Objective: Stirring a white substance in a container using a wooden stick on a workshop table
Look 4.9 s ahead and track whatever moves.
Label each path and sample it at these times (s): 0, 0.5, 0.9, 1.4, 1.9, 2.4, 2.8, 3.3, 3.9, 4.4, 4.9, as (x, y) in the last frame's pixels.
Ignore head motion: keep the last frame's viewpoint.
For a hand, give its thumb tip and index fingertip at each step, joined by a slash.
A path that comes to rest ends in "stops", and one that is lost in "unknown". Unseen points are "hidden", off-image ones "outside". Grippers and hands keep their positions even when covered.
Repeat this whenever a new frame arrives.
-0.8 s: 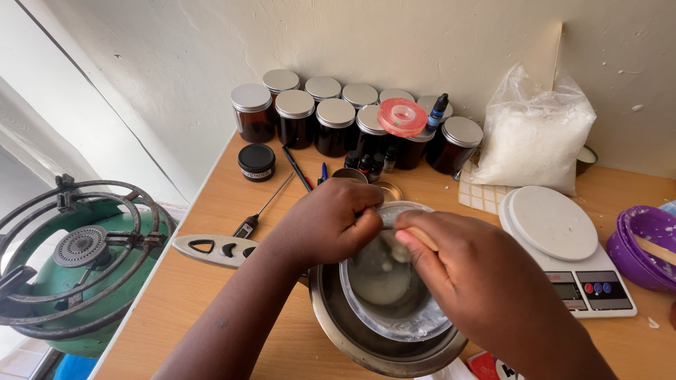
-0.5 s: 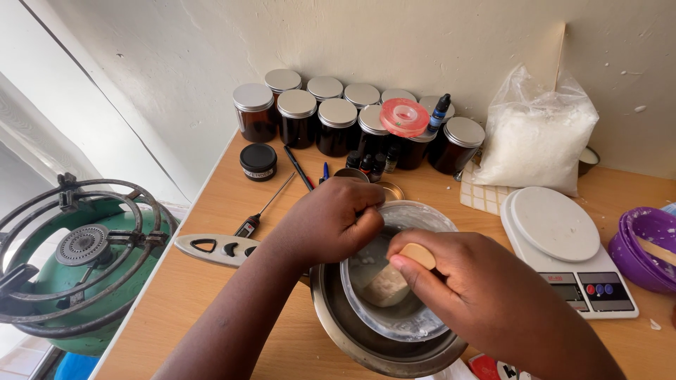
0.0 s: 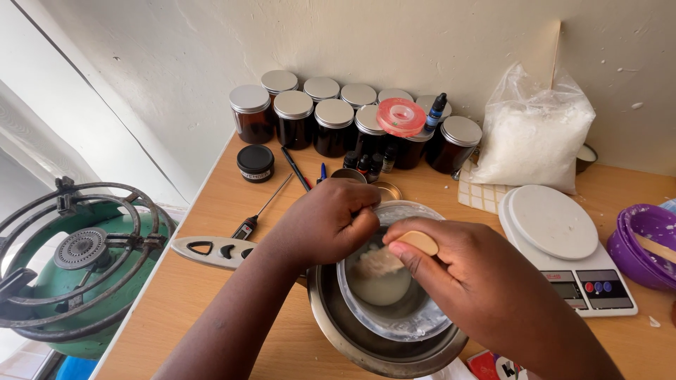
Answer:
wooden stirring stick: (393, 256) (394, 255) (434, 235) (427, 243) (408, 262) (412, 236) (420, 255) (397, 272) (423, 235) (427, 235) (394, 271)
right hand: (398, 246)/(391, 248) (403, 244)/(395, 247) (438, 222)/(442, 232) (429, 227)/(437, 237) (406, 248)/(412, 259) (412, 236)/(405, 233) (416, 244)/(438, 266) (390, 264)/(391, 277) (428, 221)/(431, 230) (431, 222)/(430, 230) (394, 255)/(403, 273)

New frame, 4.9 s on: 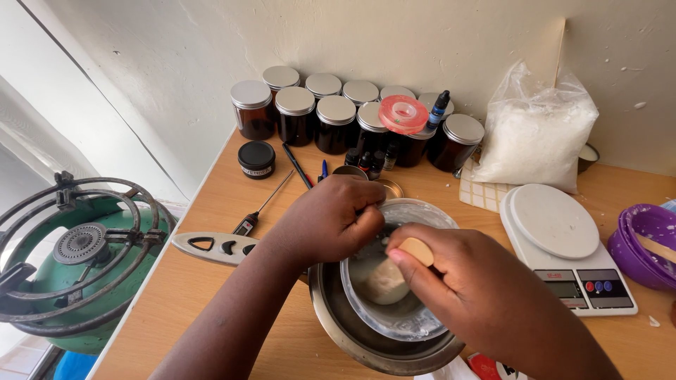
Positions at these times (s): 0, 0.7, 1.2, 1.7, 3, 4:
wooden stirring stick: (397, 268) (414, 263) (392, 274) (394, 252) (435, 214) (430, 191)
clear plastic measuring jug: (398, 278) (399, 275) (399, 274) (398, 274) (400, 242) (397, 242)
white cloth: (454, 370) (454, 370) (454, 370) (454, 370) (454, 370) outside
left hand: (372, 214)/(356, 218) (372, 214)/(355, 218) (372, 213)/(355, 217) (372, 214)/(355, 218) (352, 189)/(341, 202) (346, 177)/(315, 188)
right hand: (397, 252)/(406, 271) (413, 251)/(422, 267) (393, 277)/(388, 276) (395, 265)/(387, 256) (446, 200)/(493, 132) outside

